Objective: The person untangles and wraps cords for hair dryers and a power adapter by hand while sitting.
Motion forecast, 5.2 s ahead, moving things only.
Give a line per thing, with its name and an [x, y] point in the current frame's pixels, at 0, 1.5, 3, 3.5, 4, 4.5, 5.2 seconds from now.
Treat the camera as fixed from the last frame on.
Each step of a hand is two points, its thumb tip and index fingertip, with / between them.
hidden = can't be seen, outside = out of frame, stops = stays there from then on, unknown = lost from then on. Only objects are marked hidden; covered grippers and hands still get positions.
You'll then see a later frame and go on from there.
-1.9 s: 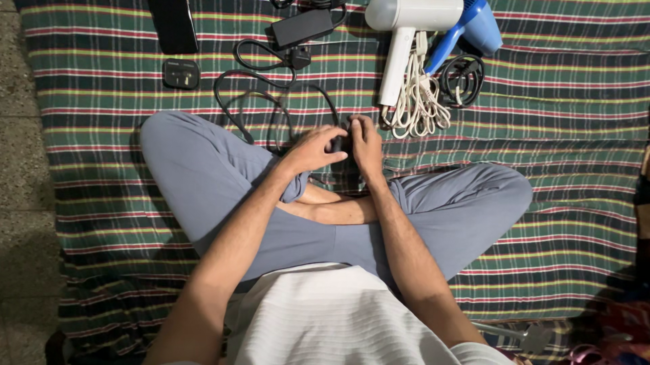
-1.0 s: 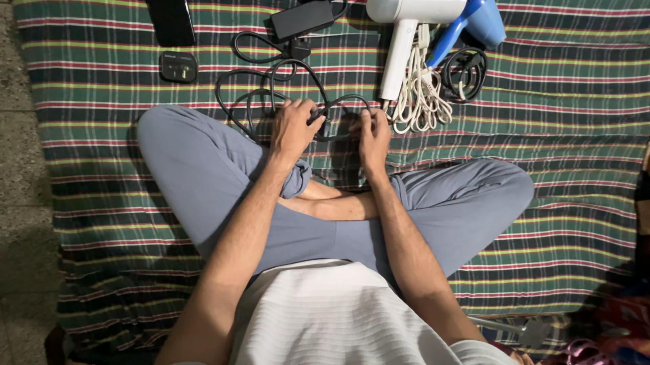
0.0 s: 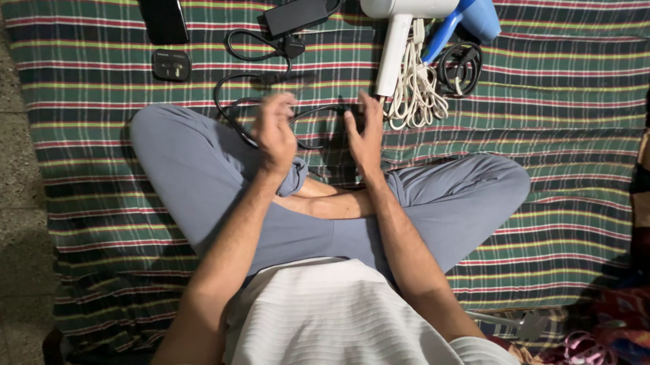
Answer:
black power cord with plug: [303, 114] [301, 134] [291, 121] [318, 133] [327, 123] [349, 114] [363, 146]
left hand: [281, 105]/[288, 94] [360, 163]/[353, 151] [335, 143]/[328, 135] [315, 133]/[317, 119] [318, 115]/[319, 107] [337, 139]/[339, 121] [352, 156]/[354, 141]
right hand: [345, 115]/[358, 96] [451, 105]/[436, 97] [338, 139]/[351, 129] [334, 152]/[343, 143] [329, 143]/[329, 151] [387, 109]/[365, 129] [399, 106]/[385, 113]

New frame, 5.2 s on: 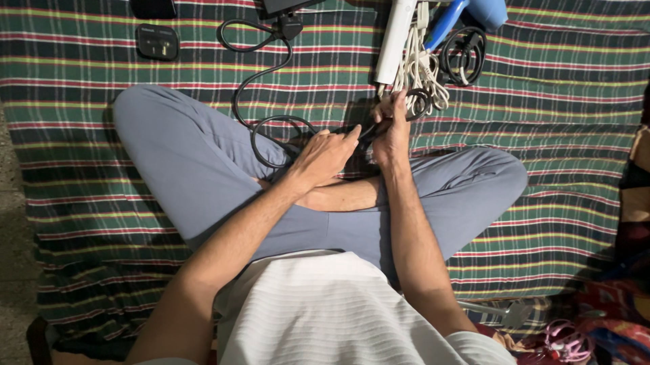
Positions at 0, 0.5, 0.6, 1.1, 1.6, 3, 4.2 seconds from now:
black power cord with plug: [368, 134] [368, 129] [373, 124] [376, 111] [341, 125] [368, 95] [342, 133]
left hand: [355, 144]/[358, 128] [343, 133]/[326, 141] [327, 120]/[313, 128] [351, 141]/[349, 137] [329, 115]/[334, 103] [329, 103]/[334, 105] [148, 94]/[135, 129]
right hand: [407, 92]/[391, 99] [417, 93]/[403, 112] [424, 94]/[410, 111] [366, 106]/[373, 113] [330, 147]/[334, 142] [367, 98]/[366, 104] [525, 119]/[503, 130]

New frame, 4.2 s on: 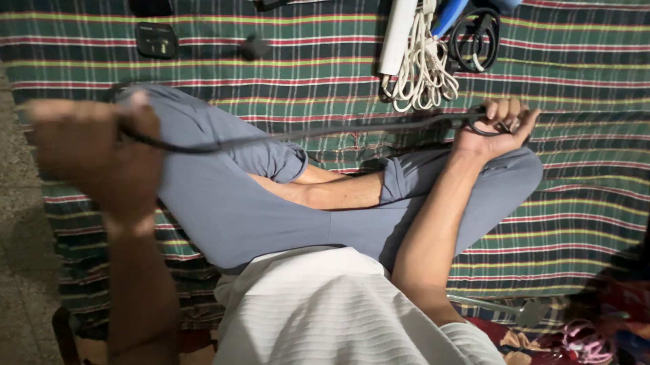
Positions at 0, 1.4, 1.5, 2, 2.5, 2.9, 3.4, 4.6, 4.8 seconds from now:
black power cord with plug: [340, 129] [306, 127] [304, 127] [307, 140] [353, 96] [348, 127] [354, 110] [349, 102] [375, 93]
left hand: [139, 93]/[128, 128] [209, 50]/[211, 20] [198, 48]/[204, 22] [230, 17]/[230, 23] [327, 9]/[323, 20] [305, 82]/[311, 83] [344, 69]/[346, 68] [345, 75]/[341, 75] [377, 141]/[374, 135]
right hand: [541, 111]/[517, 123] [332, 122]/[362, 105] [327, 127]/[354, 105] [325, 161]/[330, 153] [365, 125]/[356, 127] [368, 152]/[361, 149] [365, 150]/[355, 140] [333, 116]/[349, 101] [356, 102]/[361, 96]

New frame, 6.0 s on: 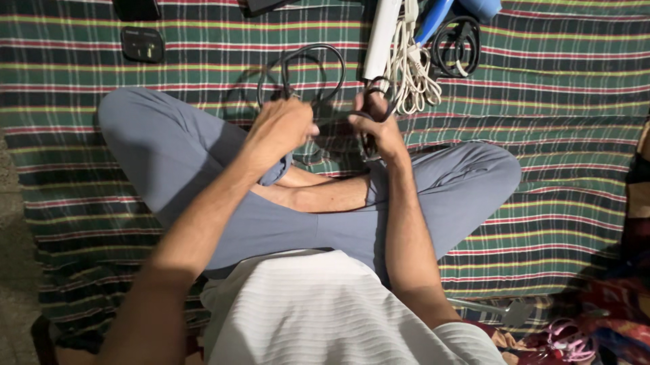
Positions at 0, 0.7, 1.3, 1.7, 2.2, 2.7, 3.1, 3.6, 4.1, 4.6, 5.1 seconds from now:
black power cord with plug: [366, 106] [350, 107] [345, 103] [366, 99] [355, 103] [371, 121] [365, 120] [365, 108] [365, 110] [358, 110] [352, 111]
left hand: [313, 126]/[300, 130] [331, 88]/[335, 90] [322, 81]/[331, 86] [334, 100]/[336, 82] [356, 123]/[348, 94] [359, 143]/[357, 115] [361, 141]/[351, 125] [349, 143]/[340, 114] [348, 143]/[345, 111] [353, 136]/[346, 123] [349, 135]/[344, 120]
right hand: [351, 122]/[360, 108] [335, 136]/[333, 126] [326, 136]/[326, 112] [345, 124]/[345, 110] [335, 116]/[339, 101] [392, 88]/[378, 106] [376, 91]/[371, 98] [354, 94]/[365, 77] [343, 105]/[361, 93] [336, 110]/[367, 83] [324, 121]/[348, 89]

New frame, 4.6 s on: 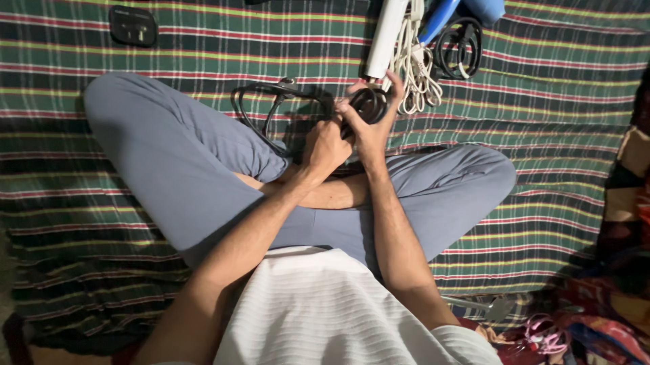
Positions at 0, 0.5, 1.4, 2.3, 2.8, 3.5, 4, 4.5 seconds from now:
black power cord with plug: [364, 106] [357, 107] [364, 110] [361, 110] [385, 126] [374, 114] [378, 115] [380, 120]
left hand: [355, 132]/[348, 118] [351, 131]/[347, 116] [357, 129]/[354, 115] [361, 132]/[342, 93] [368, 147]/[358, 134] [368, 141]/[352, 98] [369, 134]/[354, 106] [376, 135]/[360, 110]
right hand: [343, 106]/[377, 80] [329, 116]/[356, 85] [343, 111]/[362, 94] [336, 122]/[365, 88] [412, 96]/[419, 88] [367, 105]/[398, 89] [383, 99]/[402, 93] [399, 93]/[402, 99]

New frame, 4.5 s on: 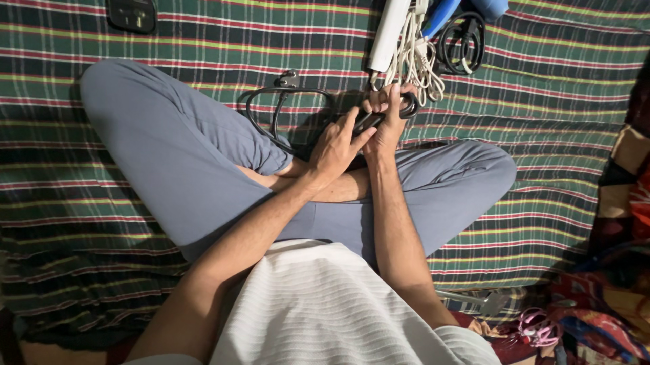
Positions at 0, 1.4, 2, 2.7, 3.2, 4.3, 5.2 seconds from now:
black power cord with plug: [377, 115] [391, 111] [401, 123] [369, 122] [353, 119] [367, 115] [362, 106]
left hand: [373, 130]/[357, 105] [338, 138]/[336, 125] [324, 152]/[327, 153] [350, 124]/[329, 120] [338, 99]/[318, 104] [373, 143]/[351, 86] [342, 137]/[341, 110]
right hand: [397, 88]/[399, 94] [430, 90]/[410, 77] [447, 92]/[435, 109] [379, 84]/[372, 101] [359, 92]/[344, 98] [377, 94]/[366, 106] [338, 105]/[348, 100]

